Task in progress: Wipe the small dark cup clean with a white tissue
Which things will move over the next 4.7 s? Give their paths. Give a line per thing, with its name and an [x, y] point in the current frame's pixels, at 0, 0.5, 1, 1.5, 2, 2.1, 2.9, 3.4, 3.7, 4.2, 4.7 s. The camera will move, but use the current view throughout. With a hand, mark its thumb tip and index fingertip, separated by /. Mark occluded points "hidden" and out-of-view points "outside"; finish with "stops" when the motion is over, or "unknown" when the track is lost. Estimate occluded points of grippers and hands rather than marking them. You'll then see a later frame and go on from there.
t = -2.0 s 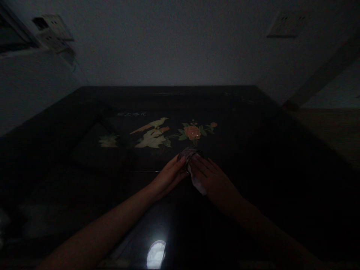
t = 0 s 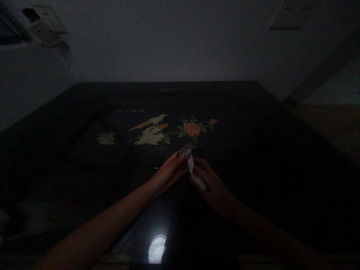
right hand: [192, 178]/[183, 166] [196, 176]/[186, 164] [189, 179]/[185, 163] [189, 180]/[185, 163] [196, 175]/[185, 165] [198, 173]/[186, 164] [192, 178]/[185, 163] [195, 175]/[184, 165] [199, 173]/[186, 164] [194, 172]/[184, 166] [196, 176]/[184, 166]

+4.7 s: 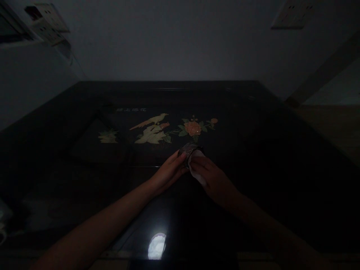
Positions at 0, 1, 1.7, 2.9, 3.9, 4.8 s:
left hand: [186, 154]/[192, 150] [187, 153]/[192, 150] [188, 154]/[194, 150] [186, 154]/[193, 149] [187, 154]/[192, 149] [186, 154]/[190, 142]
right hand: [196, 174]/[185, 165] [192, 176]/[186, 161] [200, 172]/[187, 162] [198, 172]/[186, 161] [191, 181]/[187, 162] [193, 178]/[186, 167]

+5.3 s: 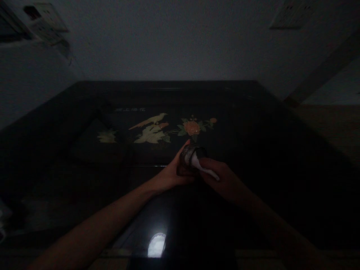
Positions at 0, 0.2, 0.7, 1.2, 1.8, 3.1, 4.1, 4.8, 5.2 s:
small dark glass cup: [190, 160] [191, 160] [191, 153] [189, 153] [192, 153] stops
left hand: [196, 181]/[189, 141] [197, 179]/[191, 144] [184, 155]/[193, 155] [184, 151]/[191, 148] [188, 155]/[192, 150] [190, 156]/[194, 150] [192, 159]/[195, 150] [190, 157]/[192, 150] [188, 155]/[192, 149]
right hand: [201, 173]/[191, 168] [203, 177]/[191, 173] [199, 175]/[186, 166] [197, 170]/[186, 161] [193, 173]/[184, 159] [197, 171]/[186, 162] [197, 171]/[188, 162] [189, 179]/[184, 160] [189, 178]/[184, 162]

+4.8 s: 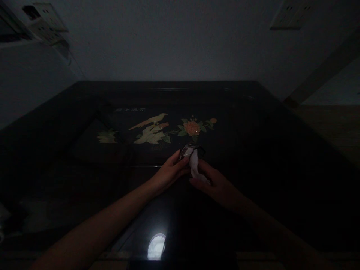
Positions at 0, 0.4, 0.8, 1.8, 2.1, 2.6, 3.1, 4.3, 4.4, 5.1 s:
right hand: [190, 180]/[184, 161] [189, 179]/[184, 163] [198, 171]/[188, 161] [190, 181]/[185, 165] [194, 176]/[187, 161] [190, 181]/[185, 164] [190, 180]/[184, 163] [190, 184]/[184, 162] [190, 183]/[184, 163] [195, 177]/[187, 161]

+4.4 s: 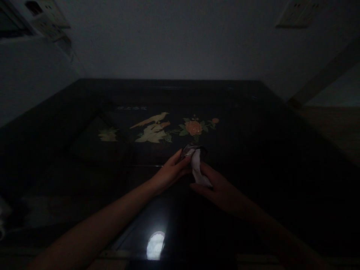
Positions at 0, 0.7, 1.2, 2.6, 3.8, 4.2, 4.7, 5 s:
white tissue: [198, 170] [198, 166] [198, 171] [198, 170] [198, 162] [198, 169] [198, 161] [198, 160]
right hand: [191, 183]/[186, 163] [197, 177]/[188, 161] [191, 188]/[186, 162] [192, 184]/[187, 169] [195, 179]/[187, 166] [191, 185]/[187, 167] [201, 173]/[189, 161] [199, 176]/[189, 161]

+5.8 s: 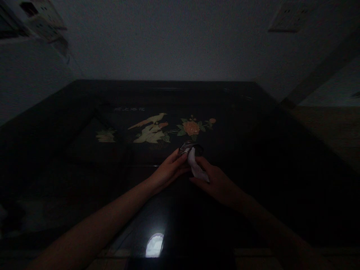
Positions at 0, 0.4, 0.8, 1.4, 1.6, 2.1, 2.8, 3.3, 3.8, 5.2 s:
right hand: [192, 178]/[188, 163] [198, 170]/[188, 163] [195, 171]/[188, 164] [200, 175]/[186, 167] [200, 176]/[185, 166] [197, 174]/[187, 164] [194, 172]/[186, 160] [191, 178]/[186, 165] [197, 172]/[189, 162] [195, 171]/[188, 158]

